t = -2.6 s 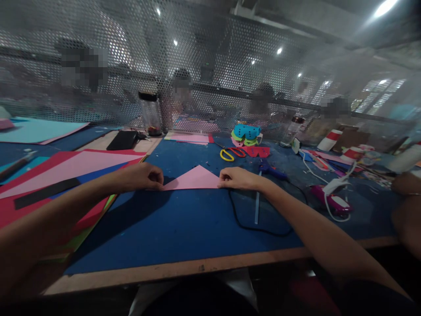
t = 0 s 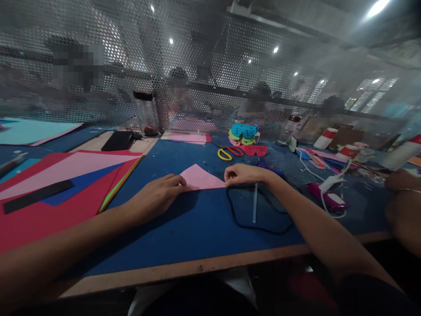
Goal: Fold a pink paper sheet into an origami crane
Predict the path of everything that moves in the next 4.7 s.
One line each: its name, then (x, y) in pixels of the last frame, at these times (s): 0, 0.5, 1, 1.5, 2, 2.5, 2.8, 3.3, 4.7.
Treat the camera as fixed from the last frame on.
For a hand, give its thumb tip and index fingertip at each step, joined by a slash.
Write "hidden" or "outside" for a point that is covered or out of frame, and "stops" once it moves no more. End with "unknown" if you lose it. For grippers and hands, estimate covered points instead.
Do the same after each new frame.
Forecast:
left hand: (181, 190)/(194, 191) (180, 191)/(195, 192) (181, 191)/(192, 193) (182, 192)/(193, 193) (182, 195)/(195, 192) (183, 195)/(197, 192) (183, 194)/(199, 191) (180, 193)/(193, 193) (155, 187)/(161, 196)
right hand: (226, 187)/(228, 184) (221, 181)/(220, 181) (204, 189)/(203, 189) (204, 188)/(203, 189) (203, 188)/(200, 189) (207, 188)/(206, 188) (207, 188)/(207, 188) (220, 187)/(218, 187) (230, 187)/(229, 186)

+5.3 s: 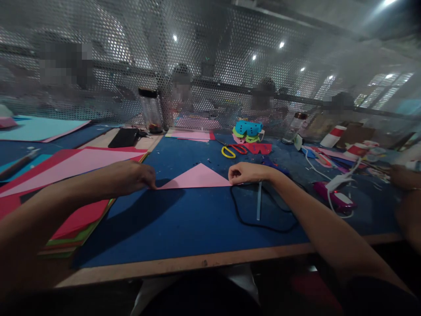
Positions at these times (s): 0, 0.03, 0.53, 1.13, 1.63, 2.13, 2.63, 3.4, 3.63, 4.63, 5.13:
left hand: (145, 180)/(153, 190) (145, 180)/(153, 190) (156, 182)/(160, 187) (178, 185)/(180, 189) (177, 186)/(176, 187) (180, 183)/(176, 186) (177, 183)/(174, 183) (170, 183)/(170, 183) (168, 181)/(177, 186) (184, 187)/(197, 185) (186, 189)/(199, 184)
right hand: (234, 184)/(233, 184) (234, 184)/(233, 184) (214, 188)/(214, 186) (209, 186)/(211, 185) (206, 186)/(208, 184) (209, 185)/(211, 184) (212, 181)/(217, 181) (217, 181)/(219, 181) (218, 182)/(220, 181) stops

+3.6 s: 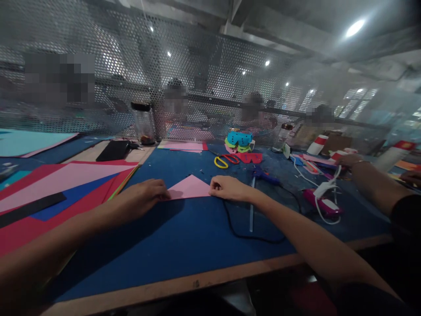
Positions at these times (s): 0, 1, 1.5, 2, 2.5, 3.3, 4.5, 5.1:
left hand: (160, 195)/(169, 200) (176, 201)/(190, 198) (178, 203)/(192, 197) (182, 201)/(196, 196) (182, 202)/(197, 196) (183, 202)/(197, 197) (182, 202)/(196, 197) (182, 202)/(192, 199)
right hand: (211, 193)/(213, 193) (213, 193)/(215, 192) (213, 193)/(216, 193) (213, 193)/(216, 193) (214, 194)/(217, 194) (217, 195)/(217, 194) (224, 192)/(224, 192) (201, 194)/(201, 195)

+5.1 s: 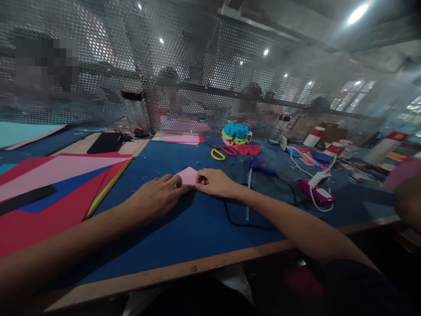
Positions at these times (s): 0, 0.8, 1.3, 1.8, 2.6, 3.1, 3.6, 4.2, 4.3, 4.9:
left hand: (178, 193)/(188, 190) (175, 194)/(187, 192) (158, 192)/(168, 197) (143, 195)/(150, 202) (137, 189)/(137, 196) (164, 193)/(168, 189) (163, 191)/(163, 194) (165, 191)/(164, 194) (164, 191)/(164, 194) (163, 195)/(163, 197)
right hand: (197, 185)/(198, 186) (206, 186)/(203, 186) (211, 186)/(208, 185) (210, 187)/(209, 186) (225, 185)/(219, 185) (207, 187)/(206, 185) (202, 187)/(202, 187) (200, 188)/(201, 188) stops

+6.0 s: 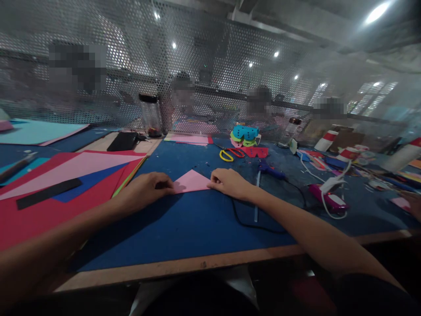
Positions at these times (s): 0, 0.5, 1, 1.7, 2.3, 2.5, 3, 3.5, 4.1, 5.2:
pink paper triangle: (192, 182) (192, 181) (192, 181) (193, 179) (193, 179) (193, 179) (194, 180) (194, 180) (194, 181) (202, 182)
left hand: (176, 189)/(173, 191) (176, 189)/(181, 191) (173, 193)/(188, 193) (179, 192)/(193, 192) (180, 193)/(196, 192) (180, 193)/(197, 191) (179, 192)/(197, 190) (178, 194)/(198, 191) (180, 193)/(201, 190) (197, 187)/(200, 187)
right hand: (208, 185)/(214, 185) (211, 185)/(213, 184) (212, 184)/(204, 186) (207, 190)/(199, 188) (202, 187)/(203, 186) (205, 186)/(206, 186) (216, 185)/(214, 185) (225, 185)/(219, 185) (226, 182)/(218, 184) (214, 185)/(214, 183)

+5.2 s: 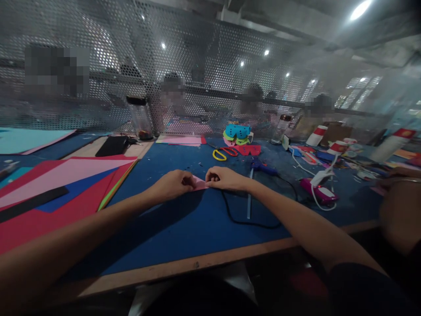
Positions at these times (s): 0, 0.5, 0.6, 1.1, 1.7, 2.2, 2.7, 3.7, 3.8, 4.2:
pink paper triangle: (195, 183) (191, 182) (190, 182) (187, 183) (186, 183) (186, 184) (185, 184) (179, 164) (182, 157) (186, 159)
left hand: (191, 188)/(194, 188) (185, 191)/(186, 191) (185, 190)/(186, 191) (177, 193)/(177, 194) (164, 195)/(162, 194) (152, 196)/(151, 196) (143, 197)/(143, 196) (193, 180)/(193, 183) (194, 176)/(193, 183) (189, 170)/(186, 178)
right hand: (208, 185)/(208, 183) (208, 185)/(208, 183) (207, 185)/(208, 183) (207, 185)/(208, 183) (208, 185)/(208, 184) (208, 185)/(208, 184) (208, 185)/(208, 184) (197, 179)/(200, 180) (195, 182)/(199, 182) (207, 157)/(208, 162)

